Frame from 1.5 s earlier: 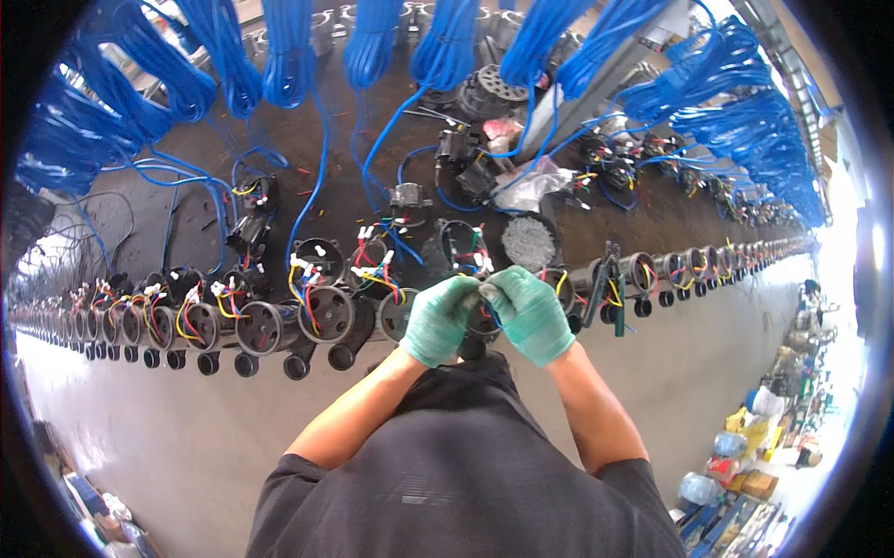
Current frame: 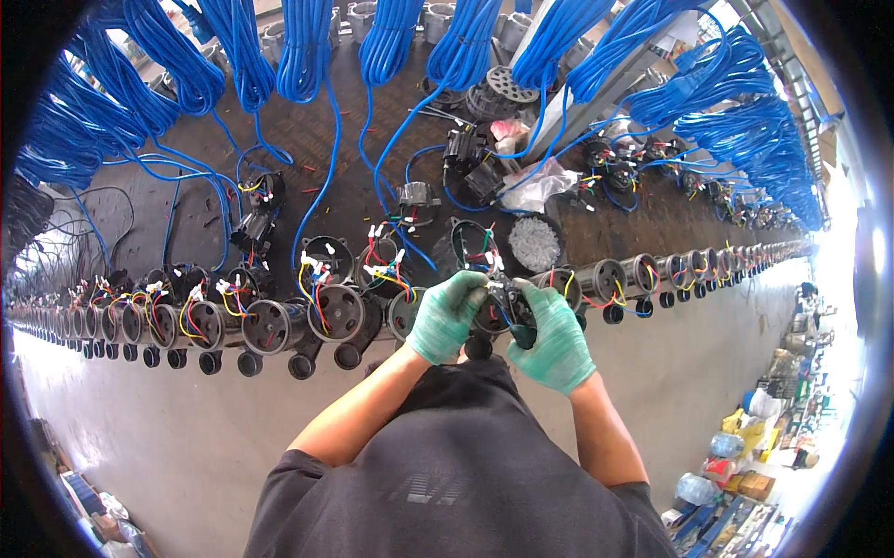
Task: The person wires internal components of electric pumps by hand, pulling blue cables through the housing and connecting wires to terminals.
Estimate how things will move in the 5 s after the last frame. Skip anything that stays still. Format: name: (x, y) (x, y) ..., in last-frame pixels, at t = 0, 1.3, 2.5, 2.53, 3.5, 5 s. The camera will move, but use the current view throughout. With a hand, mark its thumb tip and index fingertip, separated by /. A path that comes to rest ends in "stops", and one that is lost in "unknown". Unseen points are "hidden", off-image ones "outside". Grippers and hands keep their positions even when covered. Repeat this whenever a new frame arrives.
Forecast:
green-handled crimping pliers: (510, 307) (607, 268) (612, 280) stops
right hand: (517, 337)/(522, 280) (593, 285)/(618, 236) (500, 301)/(507, 302) (498, 302)/(505, 303) (516, 326)/(509, 315) (513, 302)/(507, 287)

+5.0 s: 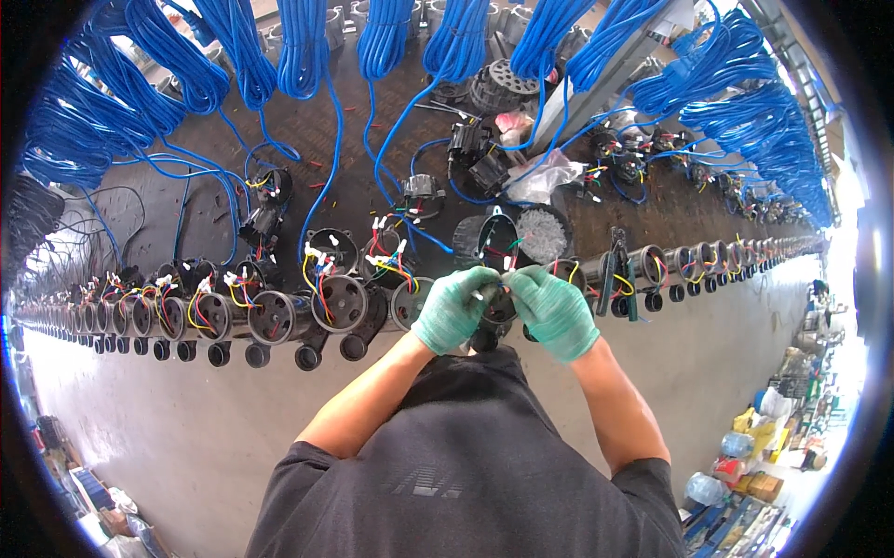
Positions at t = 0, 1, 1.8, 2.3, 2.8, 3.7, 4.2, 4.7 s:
right hand: (516, 293)/(509, 277) (514, 287)/(512, 298) (506, 299)/(505, 290) (551, 251)/(550, 247) (549, 220)/(544, 214) (505, 283)/(511, 284) (613, 262)/(626, 250) (602, 298)/(626, 242)

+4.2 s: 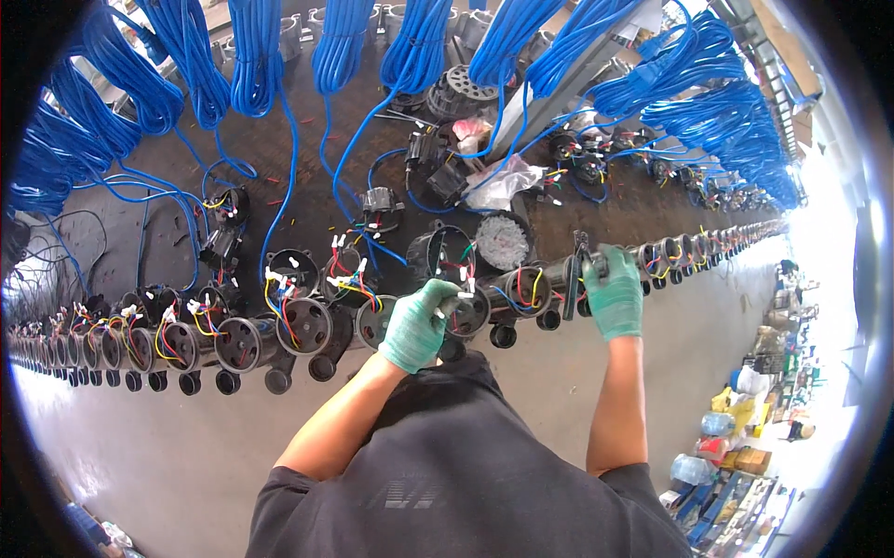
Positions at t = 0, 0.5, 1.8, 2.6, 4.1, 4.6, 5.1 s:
green-handled crimping pliers: (577, 272) (576, 267) (489, 323) (586, 284) stops
left hand: (452, 301)/(456, 290) (454, 294)/(453, 284) (450, 298)/(455, 287) (459, 308)/(463, 294) (434, 273)/(439, 262) (443, 296)/(449, 282) (447, 303)/(456, 282)
right hand: (578, 266)/(591, 254) (569, 303)/(591, 246) (488, 363)/(484, 285) (523, 257)/(531, 233) (487, 320)/(490, 313) (479, 300)/(467, 292) (474, 294)/(473, 290)

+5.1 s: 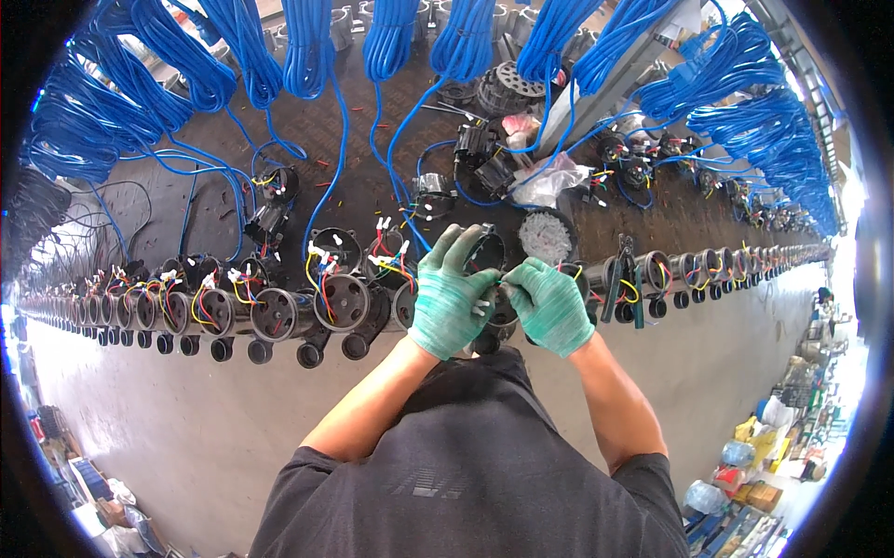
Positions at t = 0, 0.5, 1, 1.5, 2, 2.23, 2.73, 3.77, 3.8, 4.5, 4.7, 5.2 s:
green-handled crimping pliers: (623, 278) (623, 278) (623, 278) (623, 278) (623, 278) (623, 278) (623, 278) (623, 278) (623, 278) (616, 269) (620, 271) (537, 307)
left hand: (483, 293)/(494, 273) (486, 296)/(496, 282) (486, 293)/(496, 280) (489, 295)/(495, 285) (489, 305)/(496, 292) (493, 301)/(497, 290) (495, 297)/(496, 287) (488, 294)/(493, 281) stops
right hand: (510, 285)/(509, 281) (509, 288)/(504, 299) (511, 293)/(506, 291) (517, 290)/(509, 279) (513, 292)/(509, 312) (550, 226)/(555, 224) (550, 246)/(547, 242) (516, 290)/(515, 279) (514, 290)/(512, 280) (612, 262)/(628, 245) (603, 299)/(635, 256) (550, 333)/(556, 283)

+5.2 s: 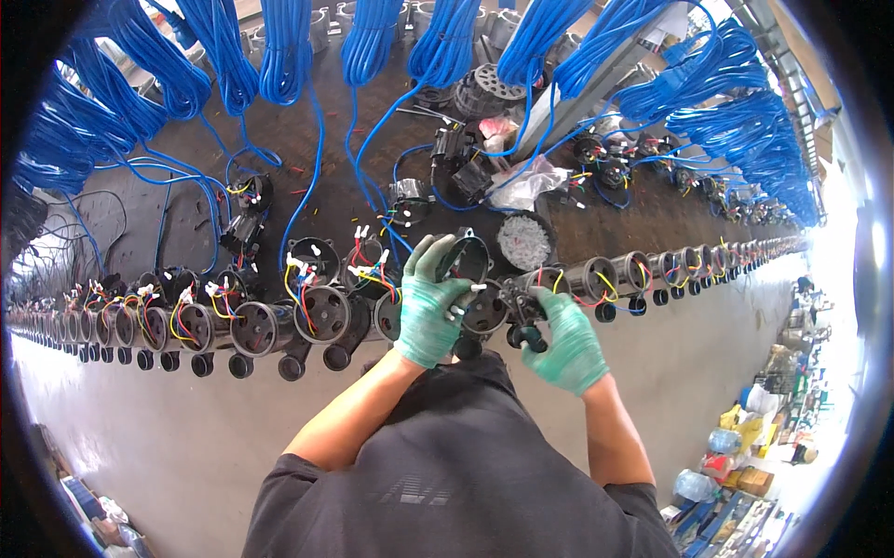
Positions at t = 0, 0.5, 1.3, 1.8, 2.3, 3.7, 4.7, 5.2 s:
green-handled crimping pliers: (521, 314) (492, 312) (619, 256) (666, 263) (686, 266) stops
black pump cap with wires: (462, 259) (461, 260) (454, 260) (446, 266) (444, 266) (458, 253) (499, 252) (499, 252)
round black tub of wire connectors: (524, 241) (524, 241) (524, 241) (524, 241) (524, 241) (557, 240) (584, 235) (610, 231)
coiled blue power cable: (531, 40) (531, 40) (531, 40) (531, 40) (531, 40) (531, 40) (537, 28) (564, 43)
left hand: (464, 295)/(472, 287) (463, 299)/(469, 286) (463, 294)/(464, 286) (457, 303)/(462, 294) (452, 311)/(462, 303) (452, 280)/(442, 261) (504, 193)/(488, 166) (422, 117)/(404, 171)
right hand: (532, 337)/(537, 287) (496, 341)/(501, 288) (597, 288)/(617, 233) (658, 260)/(669, 246) (473, 277)/(442, 225) (586, 233)/(584, 234) (687, 118)/(645, 105) (679, 112)/(637, 117)

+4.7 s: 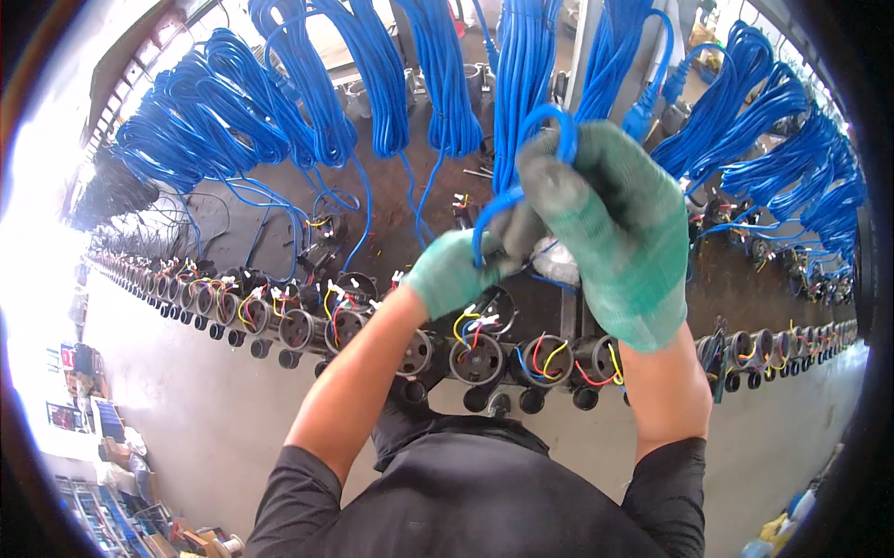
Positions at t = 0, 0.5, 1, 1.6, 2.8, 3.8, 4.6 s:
black pump cap with wires: (444, 257) (436, 259) (486, 356) (538, 311) (514, 353) (490, 365) (490, 368)
coiled blue power cable: (524, 98) (555, 109) (524, 76) (517, 90) (537, 110) stops
left hand: (510, 258)/(500, 231) (414, 188)/(408, 230) (452, 160)/(459, 204) (491, 199)/(496, 215) (508, 349)/(508, 285) (484, 349)/(505, 324) (494, 352)/(504, 314)
right hand: (550, 169)/(537, 164) (666, 165)/(625, 178) (522, 378)/(503, 310) (554, 321)/(555, 295) (527, 311)/(528, 298) (551, 215)/(543, 192) (597, 406)/(565, 383)

